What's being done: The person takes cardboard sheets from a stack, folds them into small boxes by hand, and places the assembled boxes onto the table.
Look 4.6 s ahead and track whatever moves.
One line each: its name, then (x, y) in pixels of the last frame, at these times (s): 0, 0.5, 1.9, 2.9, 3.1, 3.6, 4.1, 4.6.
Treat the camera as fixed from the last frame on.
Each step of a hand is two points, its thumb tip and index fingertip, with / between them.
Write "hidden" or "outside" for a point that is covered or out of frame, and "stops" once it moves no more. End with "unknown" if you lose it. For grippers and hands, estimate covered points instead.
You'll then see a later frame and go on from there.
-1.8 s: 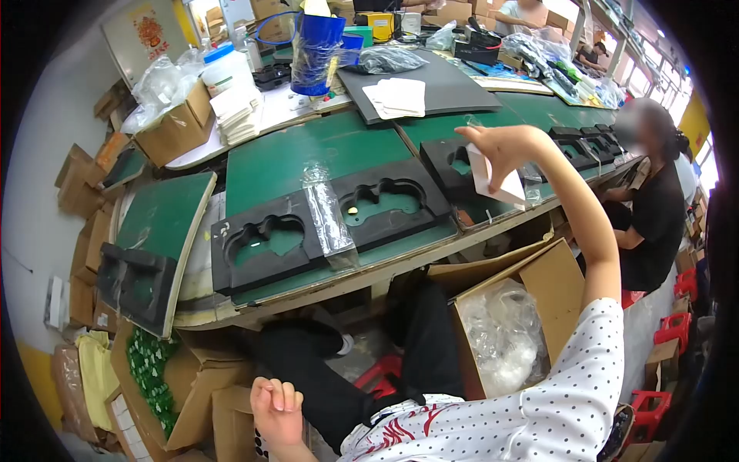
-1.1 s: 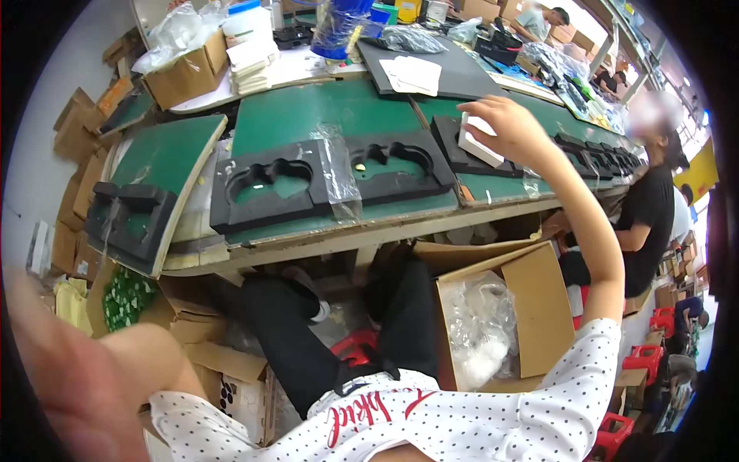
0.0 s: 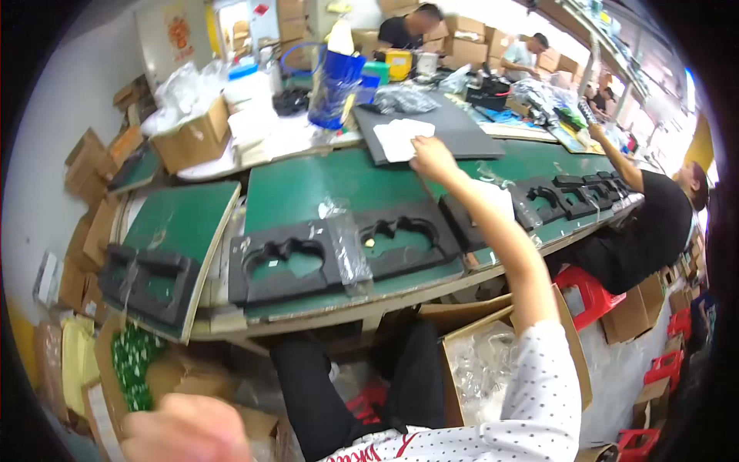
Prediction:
small white cardboard box: hidden (399, 142) (364, 368) (354, 391) (353, 392) (358, 371) (392, 303) (432, 217)
left hand: outside (324, 379)/(326, 365) (347, 370)/(339, 351) (338, 365)/(333, 363) (343, 371)/(334, 372) (336, 380)/(336, 355) (385, 390)/(327, 353) (320, 391)/(304, 364)
right hand: (416, 159)/(416, 147) (417, 152)/(415, 148) (378, 361)/(385, 349) (366, 354)/(365, 355) (354, 365)/(363, 363) (391, 345)/(393, 341) (405, 311)/(443, 274) (432, 163)/(441, 166)

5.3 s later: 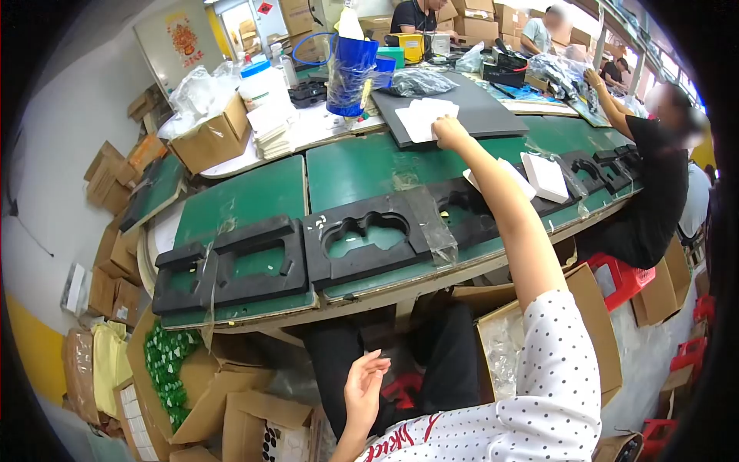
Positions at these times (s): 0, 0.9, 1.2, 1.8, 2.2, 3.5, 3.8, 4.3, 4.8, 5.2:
small white cardboard box: (425, 120) (367, 309) (384, 342) (388, 355) (383, 364) (366, 376) (346, 306) (414, 212) stops
left hand: (380, 371)/(378, 353) (362, 335)/(346, 313) (377, 359)/(370, 345) (384, 370)/(346, 330) (364, 370)/(358, 349) (360, 375)/(341, 341) (338, 346)/(330, 324) (359, 372)/(360, 347) (338, 370)/(344, 356) (335, 364)/(342, 353)
right hand: (442, 138)/(437, 134) (413, 389)/(405, 357) (396, 347)/(397, 322) (406, 355)/(417, 316) (410, 350)/(402, 345) (377, 382)/(378, 334) (397, 336)/(420, 294) (433, 226)/(438, 210) (420, 147)/(416, 136) (416, 140)/(416, 140)

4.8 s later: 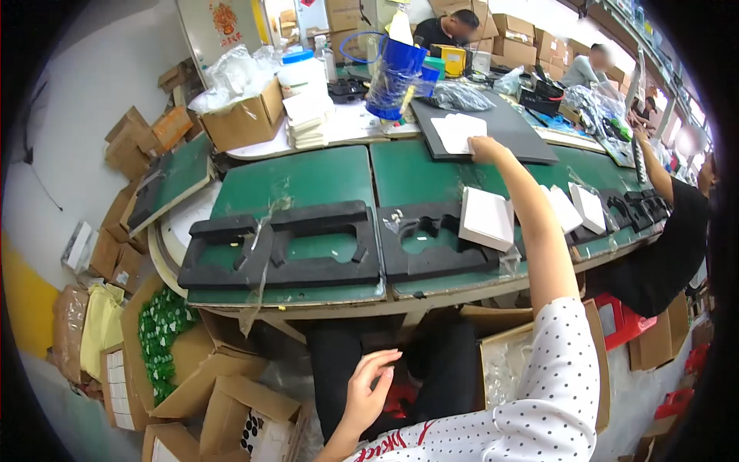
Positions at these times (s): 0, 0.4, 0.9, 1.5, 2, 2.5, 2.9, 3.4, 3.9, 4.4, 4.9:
small white cardboard box: hidden (460, 133) (426, 181) (390, 350) (385, 363) (375, 382) (368, 384) (366, 377) (360, 375) (353, 380) (361, 349)
left hand: (390, 371)/(397, 356) (387, 364)/(395, 353) (356, 356)/(364, 324) (379, 366)/(352, 339) (371, 367)/(357, 345) (369, 370)/(358, 363) (369, 374)/(353, 371) (364, 383)/(343, 343) (355, 372)/(333, 355) (350, 371)/(333, 357) (344, 378)/(295, 354)
right hand: (476, 160)/(473, 148) (476, 152)/(476, 152) (480, 221)/(474, 211) (396, 362)/(409, 344) (397, 362)/(406, 337) (383, 369)/(396, 351) (377, 372)/(391, 369) (383, 358)/(390, 353) (379, 348)/(383, 348) (363, 357)/(370, 354) (380, 360)/(407, 330)

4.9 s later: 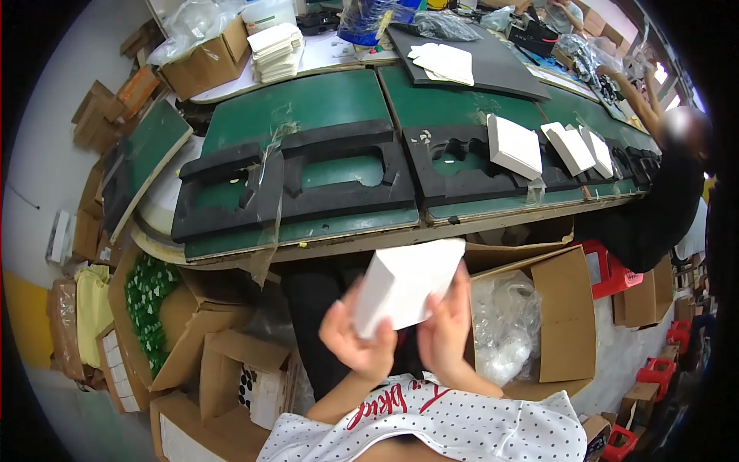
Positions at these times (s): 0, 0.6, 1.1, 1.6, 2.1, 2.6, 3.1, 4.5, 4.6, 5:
small white cardboard box: (406, 285) (474, 130) stops
small white cardboard box: hidden hidden (429, 60) (426, 59) (372, 203) (374, 284) (385, 289) (353, 333) stops
left hand: (389, 323)/(330, 302) (374, 317)/(361, 288) (353, 304)/(354, 287) (361, 306)/(362, 291) (306, 297)/(335, 273) (359, 304)/(349, 285) (367, 320)/(320, 283) (340, 326)/(318, 321) (342, 328)/(320, 323) (325, 316)/(311, 288)
right hand: (427, 297)/(446, 260) (472, 106)/(481, 106) (437, 87)/(442, 65) (434, 72)/(435, 72) (461, 248)/(452, 232) (385, 322)/(388, 266) (378, 325)/(390, 287) (363, 319)/(384, 305) (355, 324)/(382, 305) (354, 313)/(361, 299)

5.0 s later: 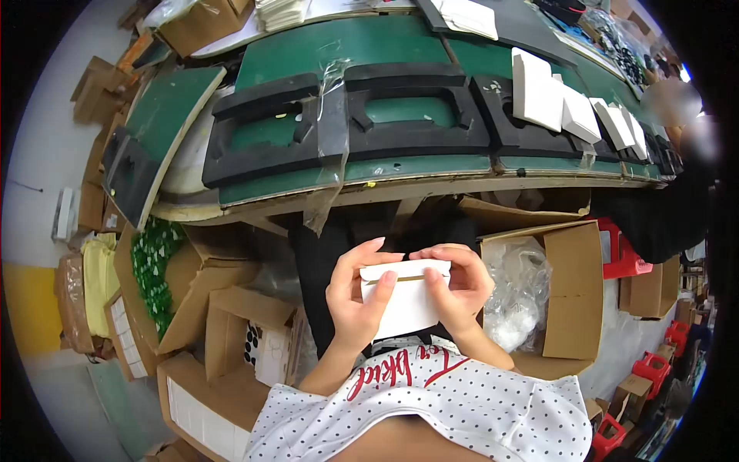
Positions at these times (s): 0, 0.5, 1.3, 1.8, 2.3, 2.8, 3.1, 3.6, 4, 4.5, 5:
small white cardboard box: (405, 298) (397, 296) (384, 161) (468, 66) (497, 64) stops
small white cardboard box: hidden hidden hidden hidden hidden (442, 9) (441, 10) (340, 191) (354, 260) (355, 254) (363, 262)
left hand: (392, 276)/(375, 242) (398, 288)/(381, 278) (440, 267)/(434, 217) (361, 263)/(354, 232) (344, 266)/(341, 242) (341, 262)/(340, 243) (333, 271)/(335, 254) (275, 285)/(309, 236) (338, 272)/(334, 258) (339, 269)/(337, 255) (356, 278)/(324, 225)
right hand: (423, 272)/(433, 255) (402, 292)/(430, 274) (435, 217)/(459, 165) (509, 89)/(515, 83) (458, 44)/(463, 23) (459, 30)/(460, 25) (467, 31)/(469, 30) (420, 239)/(420, 233) (381, 293)/(375, 244) (368, 269)/(379, 243) (369, 274)/(380, 250)

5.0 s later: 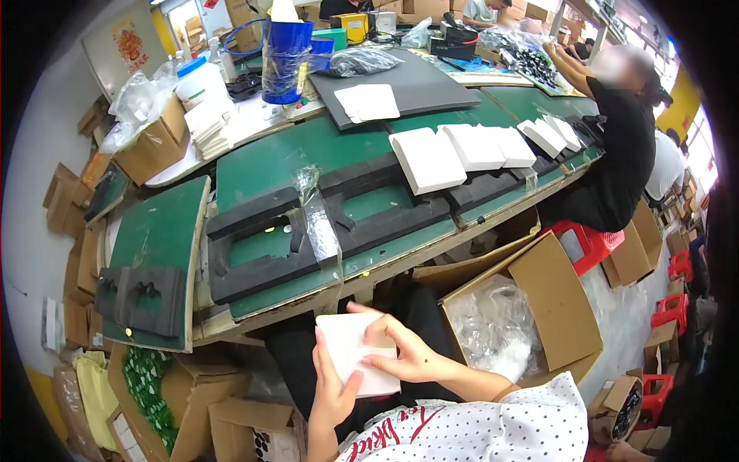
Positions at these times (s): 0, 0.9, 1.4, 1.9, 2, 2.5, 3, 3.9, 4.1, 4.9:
small white cardboard box: (358, 353) (355, 363) (356, 376) (350, 379) (351, 379) (353, 378) (352, 383) (395, 189) (392, 258) (404, 167)
left hand: (356, 368)/(315, 330) (326, 365)/(320, 345) (351, 382)/(337, 376) (335, 367)/(320, 357) (334, 365)/(319, 354) (337, 364)/(324, 365) (337, 381)/(320, 377) (321, 371)/(287, 343) (347, 362)/(280, 319) (309, 338)/(293, 310)
right hand: (366, 362)/(370, 340) (366, 347)/(364, 338) (362, 378)/(367, 357) (359, 363)/(362, 350) (360, 360)/(365, 350) (358, 364)/(366, 354) (355, 382)/(361, 370) (425, 180)/(423, 149) (399, 254)/(368, 235) (418, 208)/(408, 182)

